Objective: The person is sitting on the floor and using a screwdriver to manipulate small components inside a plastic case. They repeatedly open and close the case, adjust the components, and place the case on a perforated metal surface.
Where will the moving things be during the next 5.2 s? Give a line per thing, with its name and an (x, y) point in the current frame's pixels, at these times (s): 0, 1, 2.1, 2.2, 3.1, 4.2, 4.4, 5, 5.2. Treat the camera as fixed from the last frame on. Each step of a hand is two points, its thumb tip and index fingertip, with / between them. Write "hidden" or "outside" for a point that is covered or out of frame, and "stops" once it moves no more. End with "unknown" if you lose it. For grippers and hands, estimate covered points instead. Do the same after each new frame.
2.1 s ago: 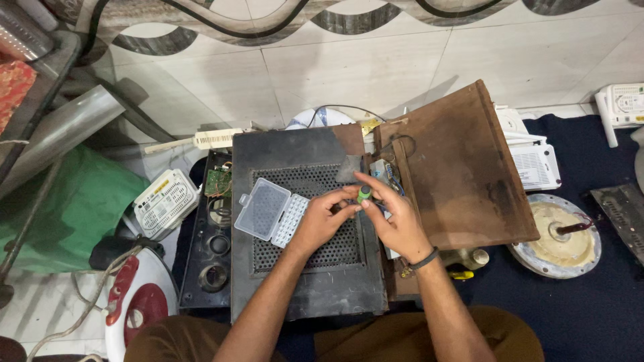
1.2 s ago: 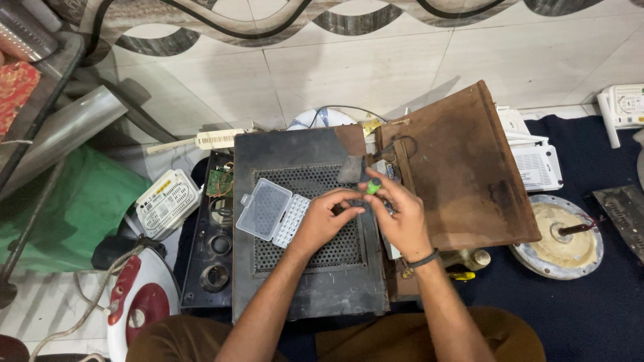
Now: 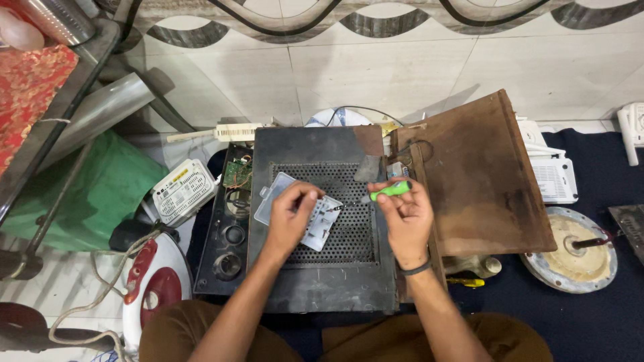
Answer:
green-handled screwdriver: (390, 190) (393, 190) (392, 194) (393, 194) (336, 234) (327, 244) stops
clear plastic hinged case: (300, 211) (293, 210) (315, 198) (317, 198) (309, 196) stops
left hand: (314, 194)/(319, 195) (319, 236)/(317, 223) (304, 200)/(279, 185) (307, 199)/(280, 182) (314, 257)/(322, 244) (316, 259)/(323, 254) stops
right hand: (381, 196)/(392, 181) (384, 196)/(397, 180) (383, 199)/(399, 183) (384, 200)/(399, 184) (333, 246)/(337, 223) (324, 255)/(328, 231) (325, 255)/(328, 231) (321, 260)/(329, 237) (322, 260)/(328, 238)

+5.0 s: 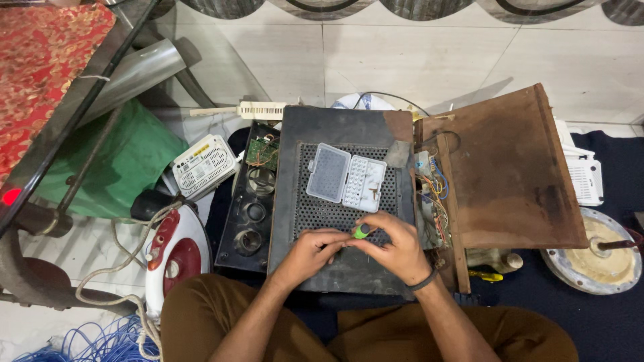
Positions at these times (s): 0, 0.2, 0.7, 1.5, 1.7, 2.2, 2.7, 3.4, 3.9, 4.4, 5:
green-handled screwdriver: (361, 231) (362, 232) (362, 232) (353, 237) (362, 231) (359, 232) (354, 234) (353, 239) (356, 235) (350, 221) (355, 223)
right hand: (353, 243)/(362, 221) (354, 244)/(362, 222) (348, 242)/(365, 226) (350, 247)/(358, 233) (347, 241)/(371, 232) (351, 243)/(353, 215) (350, 244)/(353, 221) (342, 246)/(353, 228) (347, 245)/(351, 226) (349, 235)/(352, 204) (347, 233)/(363, 228)

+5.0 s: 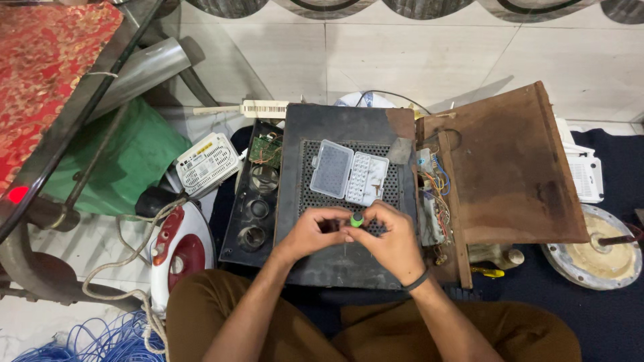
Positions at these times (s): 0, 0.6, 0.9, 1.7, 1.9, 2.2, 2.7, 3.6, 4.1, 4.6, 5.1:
green-handled screwdriver: (356, 219) (358, 232) (356, 225) (352, 230) (356, 234) (355, 230) (361, 223) (350, 219) (353, 224) (357, 229) (351, 227)
left hand: (348, 239)/(353, 223) (357, 246)/(343, 235) (356, 241)/(345, 229) (353, 242)/(354, 233) (359, 247)/(339, 238) (356, 243)/(350, 229) (355, 239)/(353, 230) (351, 236)/(341, 227) (351, 238)/(353, 227) (356, 242)/(342, 235) (347, 239)/(351, 229)
right hand: (348, 230)/(364, 225) (355, 243)/(349, 228) (350, 240)/(352, 213) (349, 240)/(345, 219) (353, 245)/(344, 229) (353, 241)/(345, 221) (350, 233)/(365, 225) (345, 237)/(347, 217) (348, 235)/(362, 227) (354, 241)/(341, 214) (348, 238)/(353, 228)

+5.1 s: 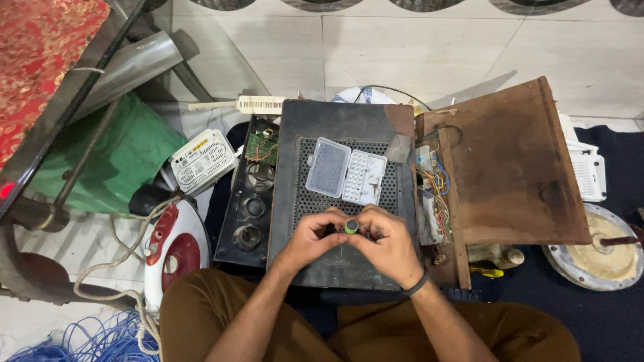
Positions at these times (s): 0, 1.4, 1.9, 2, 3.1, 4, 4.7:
right hand: (348, 238)/(353, 228) (344, 236)/(353, 219) (348, 237)/(341, 221) (345, 240)/(340, 219) (347, 233)/(359, 219) (347, 241)/(347, 225) (347, 249)/(345, 224)

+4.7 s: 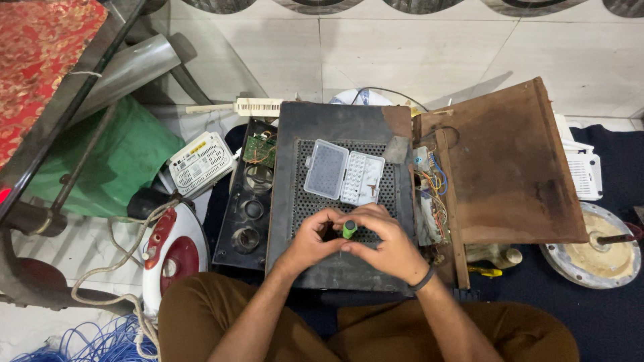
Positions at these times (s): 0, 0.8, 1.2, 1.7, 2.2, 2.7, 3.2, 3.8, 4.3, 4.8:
green-handled screwdriver: (348, 229) (351, 223) (355, 224) (383, 205) (429, 189) (409, 196) (390, 208) (399, 198) (402, 203) (407, 200)
left hand: (350, 243)/(345, 227) (348, 240)/(346, 227) (352, 242)/(351, 223) (339, 223)/(346, 206) (343, 222)/(347, 207) (344, 223)/(348, 208) (346, 221)/(352, 206) (363, 201)/(366, 186) (369, 196)/(371, 188) (368, 200)/(369, 187)
right hand: (345, 250)/(343, 224) (351, 235)/(350, 215) (348, 238)/(345, 218) (372, 220)/(374, 205) (410, 191)/(419, 181) (394, 197)/(398, 185) (377, 210)/(379, 193) (391, 201)/(395, 184) (392, 203)/(397, 188) (396, 200)/(402, 185)

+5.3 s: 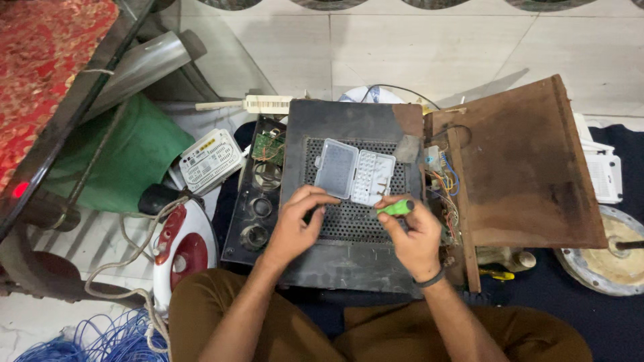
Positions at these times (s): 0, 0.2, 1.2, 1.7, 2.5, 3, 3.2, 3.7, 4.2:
green-handled screwdriver: (394, 208) (367, 226) (323, 221) (315, 224) (315, 223) (315, 225) (315, 227) (309, 228) (307, 230)
left hand: (322, 211)/(334, 200) (321, 219)/(331, 211) (304, 243)/(316, 211) (305, 239)/(314, 213) (304, 238)/(315, 214) (302, 235)/(316, 217) (303, 235)/(318, 218) (300, 238)/(315, 218) (304, 240)/(312, 221)
right hand: (382, 216)/(386, 203) (358, 234)/(361, 221) (317, 230)/(318, 220) (310, 232)/(312, 220) (307, 234)/(315, 217) (301, 234)/(327, 227) (301, 234)/(326, 227) (295, 235)/(322, 228) (297, 243)/(306, 229)

